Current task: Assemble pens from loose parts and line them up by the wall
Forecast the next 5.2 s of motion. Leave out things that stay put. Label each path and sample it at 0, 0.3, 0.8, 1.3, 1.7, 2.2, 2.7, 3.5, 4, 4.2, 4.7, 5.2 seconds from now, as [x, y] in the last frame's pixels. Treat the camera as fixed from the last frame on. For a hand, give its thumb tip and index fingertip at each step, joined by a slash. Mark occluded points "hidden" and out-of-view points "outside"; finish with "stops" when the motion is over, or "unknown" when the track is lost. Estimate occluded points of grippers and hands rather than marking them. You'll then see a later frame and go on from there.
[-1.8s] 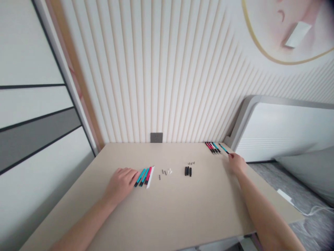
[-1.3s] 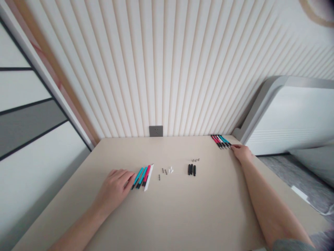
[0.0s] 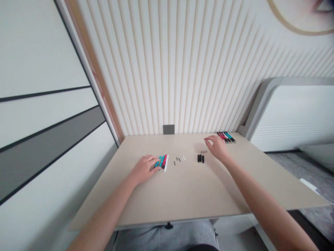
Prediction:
teal pen barrel: [158, 162] [155, 160] [153, 161] [157, 159] [163, 161] [165, 163] [170, 165] stops
left hand: [159, 168]/[161, 163] [156, 166]/[158, 163] [152, 164]/[156, 161] [151, 161]/[156, 159] [155, 164]/[161, 162] [158, 166]/[162, 164] [163, 169]/[167, 164] [161, 168]/[163, 165] stops
right hand: [207, 141]/[205, 140] [199, 147]/[197, 146] [192, 155]/[189, 153] [183, 162]/[179, 160] [177, 167]/[174, 165] [178, 169]/[174, 164] [176, 168]/[174, 167] [178, 167]/[174, 164] [187, 159]/[185, 158] [186, 161]/[185, 161] [179, 165]/[178, 165] [178, 166]/[178, 165]

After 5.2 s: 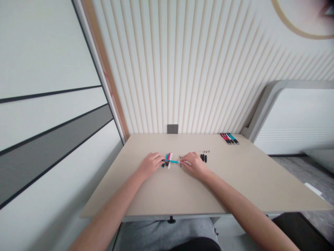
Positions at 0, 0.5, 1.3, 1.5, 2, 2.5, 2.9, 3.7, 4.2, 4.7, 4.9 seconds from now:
white ink refill: hidden hidden hidden hidden [169, 172] [171, 177] [175, 160] [178, 157] [177, 159] [181, 163] [182, 163]
right hand: [181, 162]/[181, 162] [179, 162]/[179, 161] [175, 171]/[171, 169] [175, 171]/[169, 169] [175, 174]/[168, 171] [173, 174]/[171, 175] [181, 162]/[178, 161] [184, 159]/[182, 159] [183, 163]/[176, 159] [185, 162]/[183, 160] [188, 162]/[188, 163]

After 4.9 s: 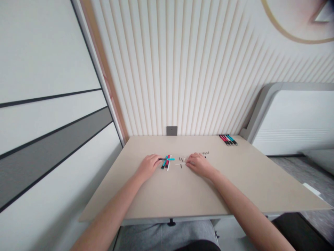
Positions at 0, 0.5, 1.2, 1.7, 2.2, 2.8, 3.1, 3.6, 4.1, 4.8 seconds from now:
white ink refill: [181, 165] [180, 160] [180, 160] [180, 163] [180, 161] [179, 161] [176, 153] [177, 154] [178, 155] [178, 157]
small metal spring: [181, 167] [181, 167] [181, 167] [181, 167] [181, 167] [181, 167] [181, 167] [182, 166] [182, 165] [184, 157]

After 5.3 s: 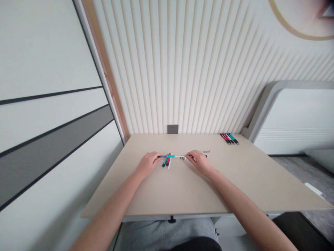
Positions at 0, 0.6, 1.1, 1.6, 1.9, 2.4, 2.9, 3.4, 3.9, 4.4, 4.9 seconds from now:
black pen grip: [202, 157] [202, 157] [202, 157] [201, 155] [201, 153] [189, 154] [190, 153] [187, 155] [183, 157] [182, 158] [183, 161]
right hand: [188, 157]/[186, 158] [184, 160]/[182, 157] [201, 153]/[201, 154] [199, 155]/[201, 156] [197, 151]/[198, 154] [192, 152]/[192, 153] [193, 152]/[193, 153] [191, 152]/[191, 153] [187, 159]/[186, 154] [185, 157]/[184, 158] [185, 156]/[185, 168]

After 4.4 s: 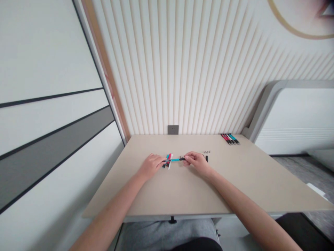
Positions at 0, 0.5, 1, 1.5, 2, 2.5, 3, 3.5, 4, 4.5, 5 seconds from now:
right hand: [186, 158]/[184, 159] [186, 157]/[185, 169] [186, 160]/[188, 169] [185, 161]/[185, 166] [184, 163]/[183, 163] [184, 163]/[183, 161] [200, 150]/[197, 148] [205, 150]/[204, 151] [191, 157]/[189, 156] [189, 159]/[188, 158] [189, 159]/[187, 158]

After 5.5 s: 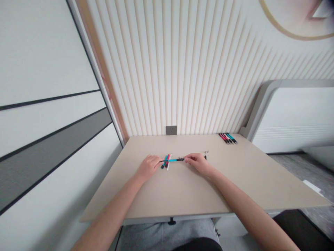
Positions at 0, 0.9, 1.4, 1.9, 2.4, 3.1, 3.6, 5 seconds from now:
left hand: [163, 163]/[164, 162] [163, 163]/[164, 161] [163, 163]/[164, 162] [163, 164]/[164, 163] [164, 162]/[162, 161] [165, 165]/[160, 168] [165, 165]/[160, 168] [163, 161]/[162, 161]

